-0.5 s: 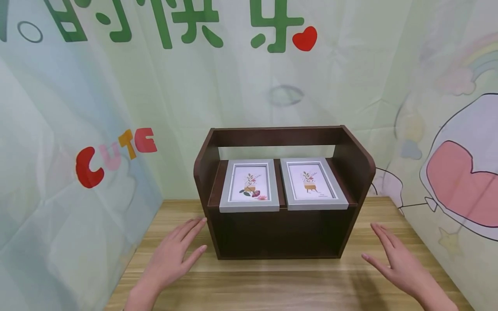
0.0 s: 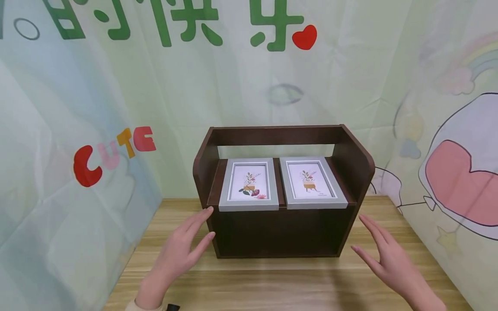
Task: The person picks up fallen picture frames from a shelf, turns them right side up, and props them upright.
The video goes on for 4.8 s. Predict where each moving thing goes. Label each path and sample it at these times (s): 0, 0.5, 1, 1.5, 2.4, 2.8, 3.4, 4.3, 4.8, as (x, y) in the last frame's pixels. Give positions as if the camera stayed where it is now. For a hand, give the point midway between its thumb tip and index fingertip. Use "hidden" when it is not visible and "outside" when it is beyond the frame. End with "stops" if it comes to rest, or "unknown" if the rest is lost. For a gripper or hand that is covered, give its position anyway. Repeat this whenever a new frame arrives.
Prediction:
gray picture frame with plant and purple flower print: (249, 183) (249, 183) (249, 183) (249, 183) (250, 184) (249, 183) (250, 183) (251, 175) (252, 169)
left hand: (204, 221) (211, 208) (218, 195) (223, 183) (223, 176) (223, 176) (222, 174) (218, 169) (217, 166)
right hand: (344, 230) (331, 213) (313, 198) (291, 182) (261, 175) (256, 182) (257, 179) (266, 170) (266, 169)

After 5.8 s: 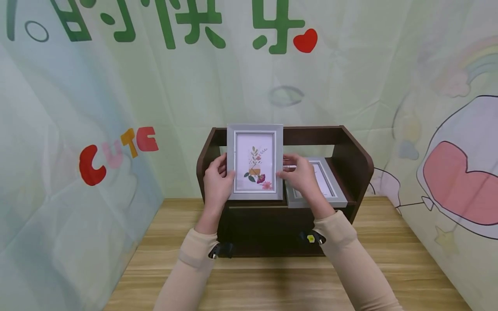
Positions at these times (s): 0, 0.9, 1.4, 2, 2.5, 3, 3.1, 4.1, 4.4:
left hand: (221, 161) (221, 163) (222, 164) (223, 164) (224, 166) (224, 168) (224, 168) (227, 173) (228, 174)
right hand: (270, 163) (270, 163) (270, 163) (271, 161) (271, 161) (271, 159) (271, 158) (275, 152) (274, 148)

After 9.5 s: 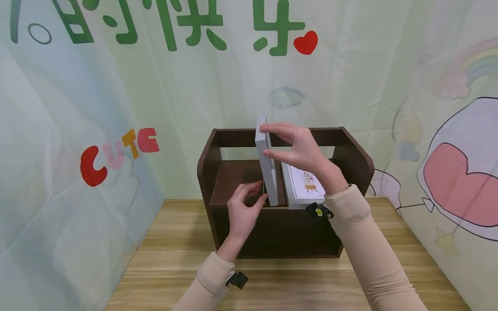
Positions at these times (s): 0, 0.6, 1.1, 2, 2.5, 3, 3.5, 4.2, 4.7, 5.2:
left hand: (255, 189) (254, 189) (248, 188) (230, 185) (226, 185) (225, 185) (224, 185) (228, 181) (243, 177) (251, 175)

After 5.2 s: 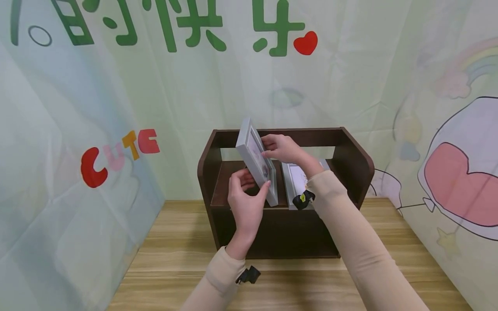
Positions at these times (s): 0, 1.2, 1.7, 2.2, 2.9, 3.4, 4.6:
gray picture frame with plant and purple flower print: (258, 162) (252, 160) (250, 159) stops
left hand: (251, 175) (231, 169) (223, 166) (221, 171) (221, 168) (220, 167) (218, 172)
right hand: (252, 148) (259, 149) (262, 151) (263, 156) (265, 159) (265, 163) (263, 169)

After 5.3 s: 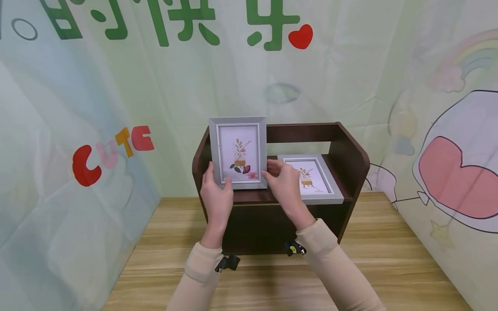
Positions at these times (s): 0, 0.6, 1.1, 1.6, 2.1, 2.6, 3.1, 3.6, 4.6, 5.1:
gray picture frame with orange planter print: (307, 178) (307, 178) (307, 178) (307, 179) (307, 179) (305, 175) (306, 170) (306, 165) (306, 157) (306, 155)
left hand: (212, 169) (243, 164) (269, 173) (276, 181) (277, 181) (276, 178) (275, 174) (274, 172) (272, 166) (272, 164)
right hand: (254, 166) (278, 163) (304, 162) (314, 170) (314, 171) (316, 168) (318, 165) (320, 160) (320, 154) (321, 153)

